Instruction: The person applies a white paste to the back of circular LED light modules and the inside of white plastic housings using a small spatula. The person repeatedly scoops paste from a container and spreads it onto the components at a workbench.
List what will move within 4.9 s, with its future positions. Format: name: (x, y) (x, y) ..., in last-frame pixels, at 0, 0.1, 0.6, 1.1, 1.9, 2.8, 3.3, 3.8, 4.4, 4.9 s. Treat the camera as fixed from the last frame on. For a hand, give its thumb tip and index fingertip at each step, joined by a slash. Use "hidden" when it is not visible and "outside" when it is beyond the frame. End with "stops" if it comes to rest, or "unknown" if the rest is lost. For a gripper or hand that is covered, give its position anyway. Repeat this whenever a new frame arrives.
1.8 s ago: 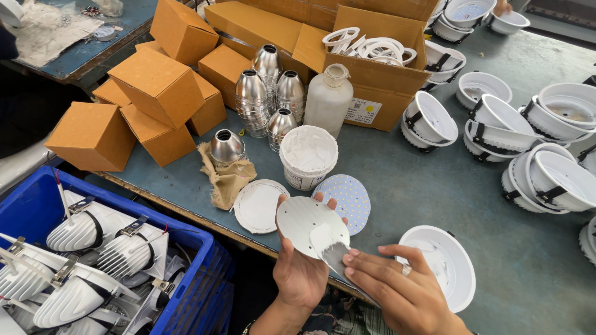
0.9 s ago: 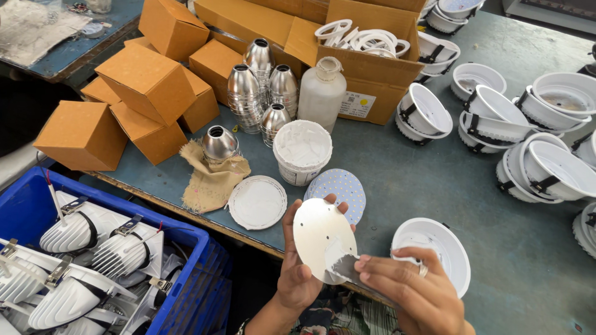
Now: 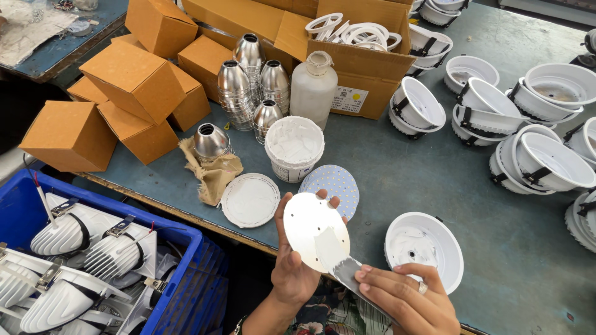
round LED module: (316, 232) (315, 230) (341, 253) (341, 255) (344, 254) (345, 257) (340, 252) (328, 250) (320, 247) (306, 238)
small metal spatula: (352, 275) (355, 279) (356, 230) (347, 235) (360, 228) (353, 229) (355, 253) (356, 264) (350, 275) (362, 269)
left hand: (296, 256)/(290, 192) (296, 252)/(290, 190) (329, 286)/(332, 203) (327, 286)/(335, 203) (325, 287)/(337, 202) (326, 295)/(338, 204) (315, 276)/(336, 200) (288, 216)/(354, 212) (282, 213)/(342, 212) (266, 214)/(322, 197)
right hand: (379, 293)/(368, 282) (381, 291)/(374, 283) (372, 241)/(368, 226) (364, 264)/(353, 243) (383, 242)/(377, 229) (378, 247)/(370, 233) (391, 272)/(378, 259) (376, 288)/(369, 276) (372, 300)/(363, 290) (386, 296)/(379, 283)

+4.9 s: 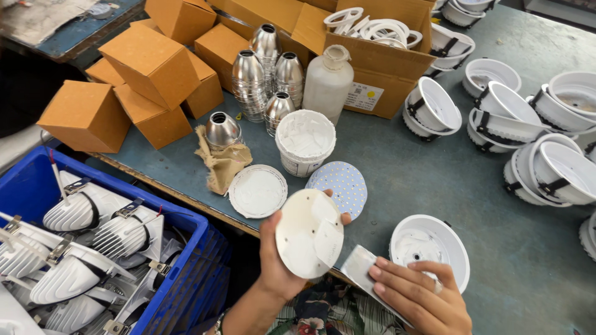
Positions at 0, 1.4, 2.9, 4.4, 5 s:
round LED module: (309, 234) (324, 248) (328, 249) (326, 254) (287, 219)
small metal spatula: (363, 268) (364, 239) (384, 252) (344, 277) (355, 287)
left hand: (271, 206)/(329, 193) (301, 275)/(316, 193) (329, 294)/(305, 203) (302, 279)/(299, 226) (256, 232)/(254, 188)
right hand: (386, 298)/(380, 284) (389, 252)/(385, 239) (413, 262)/(403, 254) (359, 309)/(356, 294) (376, 303)/(375, 288)

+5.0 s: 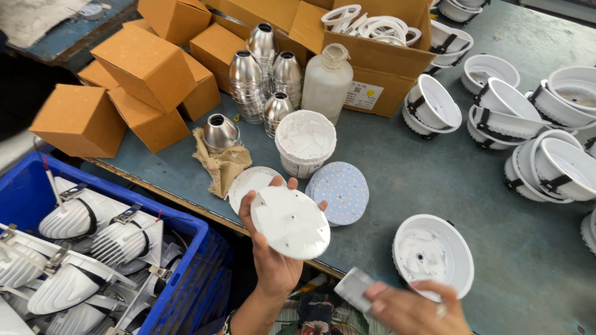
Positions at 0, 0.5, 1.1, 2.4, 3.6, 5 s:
round LED module: (290, 222) (262, 235) (278, 225) (304, 223) (328, 250) (321, 241)
small metal spatula: (359, 289) (340, 145) (321, 146) (349, 265) (349, 262) (364, 278)
left hand: (258, 237)/(255, 191) (228, 251)/(241, 194) (245, 229)/(258, 192) (265, 226)/(289, 180) (312, 293)/(311, 202) (275, 218)/(325, 195)
right hand: (381, 305)/(379, 290) (350, 144)/(345, 137) (325, 147)/(322, 138) (373, 280)/(364, 269) (376, 284)/(368, 269) (388, 302)/(384, 290)

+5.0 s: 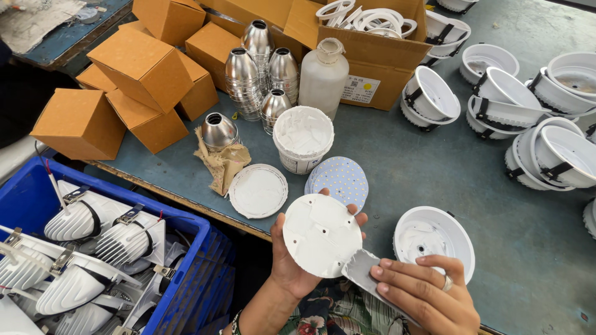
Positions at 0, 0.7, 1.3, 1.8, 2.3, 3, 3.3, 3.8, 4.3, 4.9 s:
round LED module: (322, 235) (312, 230) (333, 263) (334, 262) (333, 265) (338, 270) (335, 267) (331, 261) (335, 256) (338, 253)
small metal spatula: (365, 271) (367, 279) (375, 245) (363, 243) (367, 244) (361, 246) (371, 256) (353, 271) (348, 248) (355, 232)
left hand: (275, 213)/(325, 189) (269, 226)/(301, 186) (322, 308)/(329, 208) (321, 310)/(330, 208) (326, 319)/(327, 210) (335, 325)/(332, 216) (332, 320)/(328, 212) (325, 314)/(322, 206) (306, 272)/(324, 198) (309, 269)/(329, 199)
right hand: (389, 293)/(385, 282) (389, 303)/(386, 292) (396, 262)/(396, 244) (373, 258)/(375, 245) (381, 258)/(385, 244) (377, 263)/(378, 249) (385, 274)/(390, 259) (371, 280)/(376, 270) (365, 272)/(364, 254) (368, 249)/(368, 234)

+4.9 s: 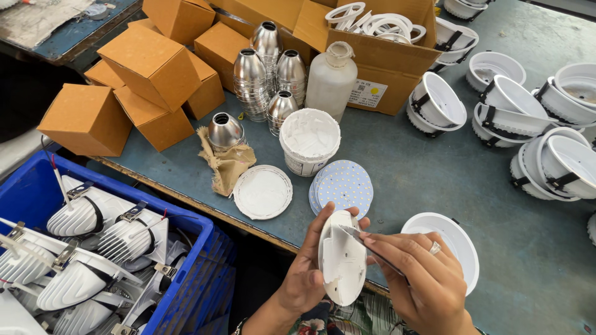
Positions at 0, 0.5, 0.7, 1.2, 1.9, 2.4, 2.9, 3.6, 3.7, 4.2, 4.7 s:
round LED module: (342, 258) (346, 260) (345, 260) (347, 258) (338, 247) (340, 247) (337, 240) (327, 239) (325, 239) (322, 239) (335, 227)
small metal spatula: (359, 237) (362, 238) (361, 248) (352, 251) (346, 276) (342, 267) (364, 299) (361, 294) (362, 296) (376, 290) (514, 267)
left hand: (313, 273)/(333, 202) (319, 279)/(342, 204) (321, 283)/(342, 206) (321, 275)/(340, 203) (308, 259)/(328, 193) (308, 258)/(329, 194) (308, 254)/(322, 190) (315, 274)/(298, 200) (314, 274)/(295, 201) (298, 262)/(297, 194) (324, 241)/(333, 186)
right hand: (373, 254)/(373, 239) (383, 257)/(379, 243) (388, 270)/(380, 252) (374, 277)/(372, 255) (358, 308)/(354, 290) (363, 294)/(356, 275) (383, 315)/(380, 309) (379, 315)/(375, 305) (382, 318)/(377, 311) (403, 316)/(403, 308) (526, 292)/(535, 289)

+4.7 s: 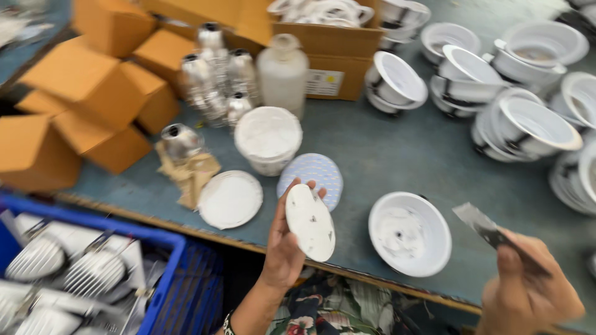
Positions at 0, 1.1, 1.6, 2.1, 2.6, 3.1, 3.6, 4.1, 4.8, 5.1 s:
round LED module: (310, 222) (380, 237) (411, 75) (388, 78) (391, 60) (400, 41) stops
small metal spatula: (489, 231) (470, 252) (462, 248) (449, 250) (446, 255) (446, 257) (450, 249) (461, 243) (469, 239) (474, 239)
white plastic housing: (410, 234) (387, 239) (415, 72) (390, 74) (393, 56) (401, 38) stops
white plastic housing: (470, 67) (470, 67) (470, 67) (470, 67) (470, 67) (470, 67) (463, 75) (418, 135) (401, 130) (393, 244)
stack of empty white housings: (463, 95) (463, 95) (463, 95) (463, 95) (463, 95) (459, 97) (447, 103) (405, 161) (408, 170) (408, 170)
stack of white housings with LED modules: (396, 85) (396, 85) (396, 85) (396, 85) (390, 81) (394, 66) stops
left hand: (299, 239)/(305, 180) (368, 287)/(380, 267) (406, 109)/(413, 101) (393, 143)/(391, 134) (403, 113)/(402, 95) (433, 121)/(436, 101) (433, 116)/(435, 109) (400, 194)/(393, 180) (366, 155)/(369, 153) (336, 265)/(346, 263)
right hand: (502, 253)/(510, 249) (481, 258)/(480, 249) (476, 251)/(474, 244) (464, 251)/(460, 241) (460, 252)/(456, 240) (459, 250)/(453, 234) (465, 245)/(460, 234) (474, 243)/(472, 234) (484, 242)/(482, 235) (487, 241)/(485, 230)

